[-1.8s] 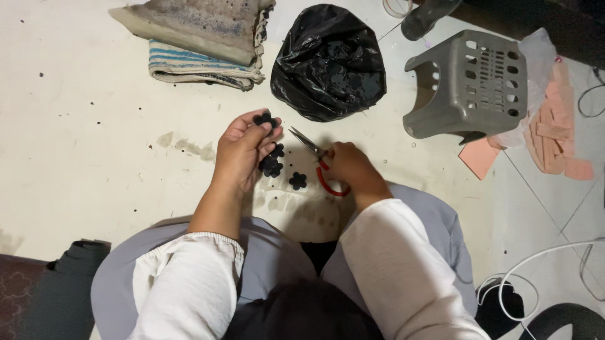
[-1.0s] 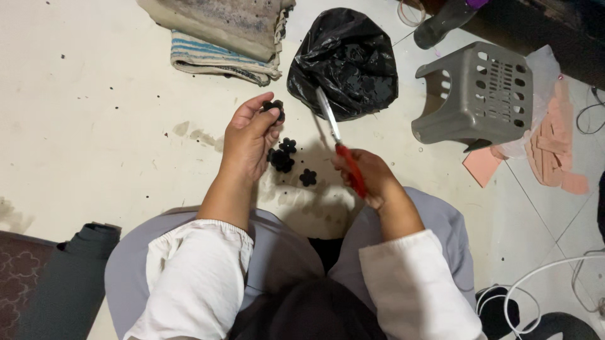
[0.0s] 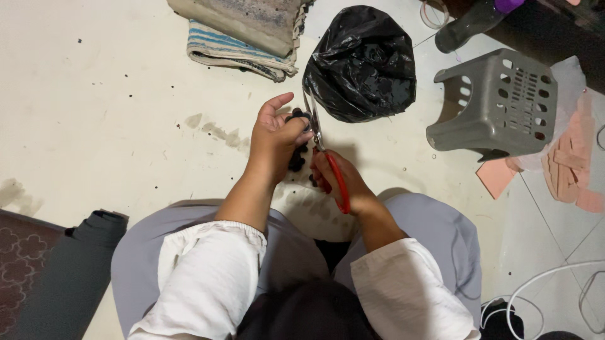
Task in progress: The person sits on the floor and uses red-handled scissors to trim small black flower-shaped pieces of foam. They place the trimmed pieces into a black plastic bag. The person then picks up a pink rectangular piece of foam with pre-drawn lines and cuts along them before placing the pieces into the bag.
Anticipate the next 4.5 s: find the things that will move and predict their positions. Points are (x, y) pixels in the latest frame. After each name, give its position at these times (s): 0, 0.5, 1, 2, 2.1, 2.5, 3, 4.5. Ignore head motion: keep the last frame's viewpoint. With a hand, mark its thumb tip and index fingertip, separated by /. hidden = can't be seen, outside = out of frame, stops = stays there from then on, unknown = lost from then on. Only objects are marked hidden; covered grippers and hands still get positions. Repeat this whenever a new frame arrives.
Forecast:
red-handled scissors: (321, 151) (311, 156) (313, 168) (316, 152) (321, 153) (307, 141) (307, 141) (313, 131)
black foam flower: (299, 118) (289, 122) (290, 132) (303, 106) (314, 114) (310, 123) hidden hidden
left hand: (304, 120)/(293, 96) (293, 122)/(282, 101) (286, 132)/(276, 107) (308, 105)/(307, 102) (304, 115)/(304, 114) (300, 129)/(303, 122) (279, 132)/(273, 123) (275, 144)/(276, 141)
right hand: (320, 154)/(312, 168) (308, 157)/(308, 174) (307, 164)/(301, 184) (322, 166)/(327, 160) (325, 154)/(329, 161) (321, 115)/(319, 117) (359, 95)/(355, 94) (294, 148)/(304, 145)

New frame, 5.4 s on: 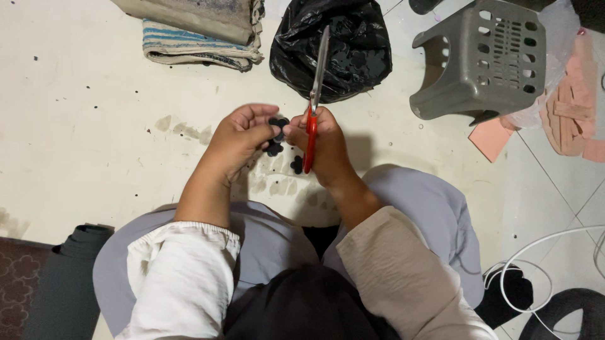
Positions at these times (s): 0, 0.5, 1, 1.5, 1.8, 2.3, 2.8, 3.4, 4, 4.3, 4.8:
red-handled scissors: (313, 109) (312, 113) (311, 105) (322, 89) (321, 83) (305, 93) (390, 45) (340, 141) (321, 126) (314, 122) (316, 121)
black foam flower: (278, 127) (280, 125) (279, 120) (286, 104) (283, 100) (288, 113) (381, 42) hidden hidden hidden hidden
black foam flower: hidden hidden hidden hidden hidden hidden (249, 112) (243, 128) (285, 142) (279, 137) (279, 136)
left hand: (276, 128)/(278, 116) (280, 133)/(279, 116) (281, 127)/(280, 131) (277, 108)/(265, 98) (277, 109)/(278, 109) (284, 122)/(278, 129) (252, 120)/(245, 102) (251, 133)/(247, 137) (276, 159)/(274, 138) (278, 147)/(276, 141) (272, 144)/(272, 142)
right hand: (288, 129)/(301, 120) (290, 123)/(301, 115) (290, 120)/(300, 116) (298, 106)/(307, 102) (295, 100)/(308, 100) (292, 111)/(301, 100) (366, 51)/(378, 48) (319, 151)/(329, 146) (296, 146)/(308, 138) (291, 141)/(303, 132) (290, 140)/(303, 131)

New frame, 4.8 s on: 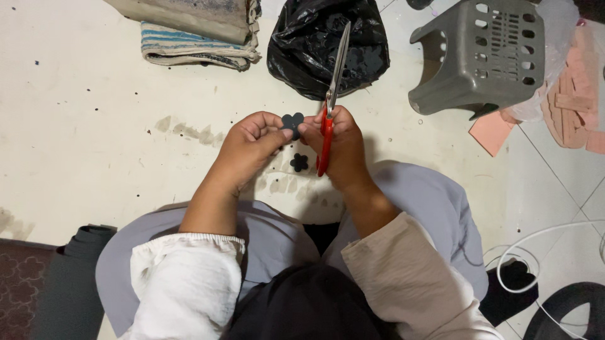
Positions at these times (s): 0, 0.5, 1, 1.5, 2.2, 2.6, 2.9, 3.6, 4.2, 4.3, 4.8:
red-handled scissors: (328, 108) (340, 104) (343, 107) (335, 108) (336, 101) (338, 103) (317, 101) (293, 110) (292, 111) (292, 111) (317, 98)
black foam flower: (292, 124) (296, 116) (297, 117) (294, 119) (293, 117) (290, 114) (279, 103) (257, 94) (259, 96) (258, 96) (281, 112)
left hand: (286, 132)/(285, 130) (281, 128)/(279, 121) (278, 127)/(285, 109) (280, 121)/(276, 115) (279, 122)/(283, 114) (281, 124)/(285, 116) (269, 110)/(273, 110) (247, 103)/(253, 108) (251, 104)/(256, 106) (250, 104)/(256, 104) (269, 117)/(275, 119)
right hand: (303, 127)/(315, 119) (315, 116)/(319, 120) (309, 120)/(322, 117) (303, 122)/(315, 117) (304, 113)/(309, 116) (304, 121)/(318, 106) (296, 124)/(309, 111) (281, 135)/(306, 103) (278, 133)/(304, 102) (279, 134)/(306, 105) (295, 116)/(303, 109)

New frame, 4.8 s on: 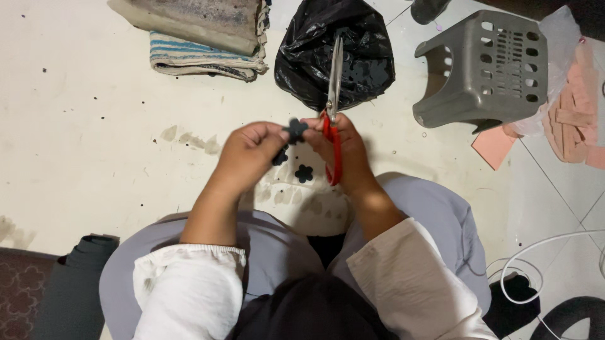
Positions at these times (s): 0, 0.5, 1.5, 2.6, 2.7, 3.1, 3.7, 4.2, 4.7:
red-handled scissors: (332, 117) (391, 77) (348, 146) (331, 132) (337, 128) (333, 122) (331, 119) (338, 114) (350, 104)
black foam flower: (295, 130) (365, 69) hidden hidden hidden hidden hidden hidden hidden
black foam flower: (279, 158) (279, 158) (299, 157) (292, 140) (291, 140) (295, 139) (294, 130) (298, 133) (321, 117)
left hand: (283, 136)/(289, 137) (271, 147)/(268, 138) (286, 169)/(277, 152) (297, 147)/(294, 152) (296, 148)/(289, 154) (287, 139)/(294, 139) (290, 136)/(296, 136) (300, 146)/(300, 137) (277, 140)/(278, 134)
right hand: (309, 135)/(317, 127) (369, 81)/(383, 76) (322, 165)/(325, 154) (308, 143)/(318, 139) (311, 139)/(321, 137) (308, 142)/(320, 134) (308, 135)/(319, 130) (313, 130)/(323, 125) (333, 119)/(342, 115)

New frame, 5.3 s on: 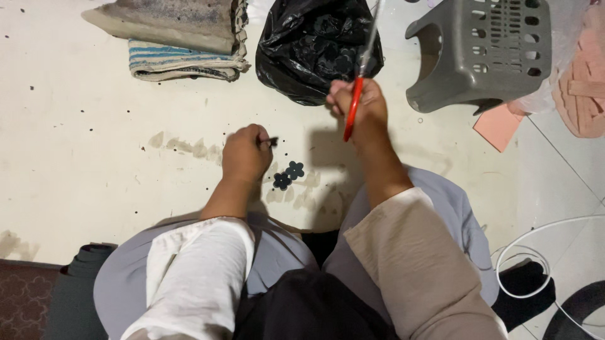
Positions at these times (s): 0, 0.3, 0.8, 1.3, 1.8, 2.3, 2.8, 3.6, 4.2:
red-handled scissors: (359, 77) (313, 98) (312, 88) (299, 94) (303, 92) (297, 94) (271, 123) (273, 112) (307, 91)
black foam flower: (270, 142) (280, 127) (269, 116) (267, 119) (264, 109) (249, 100) (247, 101) (247, 95) (270, 111)
left hand: (266, 140)/(264, 135) (273, 136)/(270, 124) (260, 116)/(261, 121) (259, 118)/(259, 113) (265, 117)/(260, 117) (249, 104)/(252, 97) (246, 99)/(247, 103) (243, 101)/(249, 95) (270, 114)/(267, 109)
right hand: (338, 90)/(349, 88) (296, 117)/(307, 109) (279, 105)/(291, 118) (275, 113)/(287, 109) (276, 110)/(287, 108) (267, 111)/(277, 115) (269, 129)/(268, 142) (275, 112)/(265, 134) (277, 117)/(284, 111)

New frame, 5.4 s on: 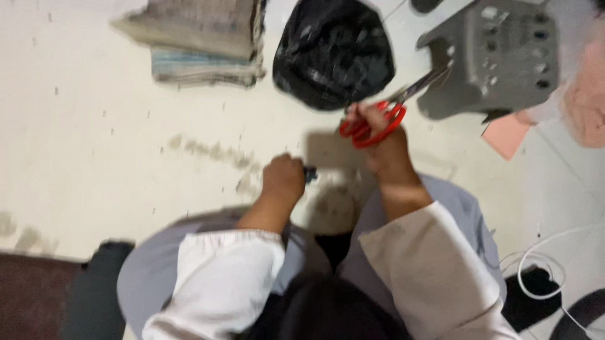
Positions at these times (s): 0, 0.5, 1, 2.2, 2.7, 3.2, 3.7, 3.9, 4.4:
red-handled scissors: (391, 104) (354, 144) (349, 139) (347, 117) (353, 112) (355, 113) (345, 112) (337, 114) (339, 112)
black foam flower: hidden (298, 151) (299, 155) (309, 138) (310, 129) (313, 126) (304, 127) (300, 131) (300, 132)
left hand: (297, 172)/(298, 168) (290, 155)/(284, 147) (289, 155)/(287, 144) (301, 137)/(303, 137) (310, 138)/(308, 133) (292, 131)/(296, 120) (284, 117)/(296, 129) (294, 120)/(298, 129) (293, 122)/(298, 131)
right hand: (364, 106)/(359, 107) (325, 159)/(326, 152) (317, 154)/(321, 152) (316, 139)/(327, 132) (318, 130)/(326, 129) (319, 125)/(321, 123) (311, 136)/(322, 125) (310, 141)/(317, 124) (306, 140)/(312, 136)

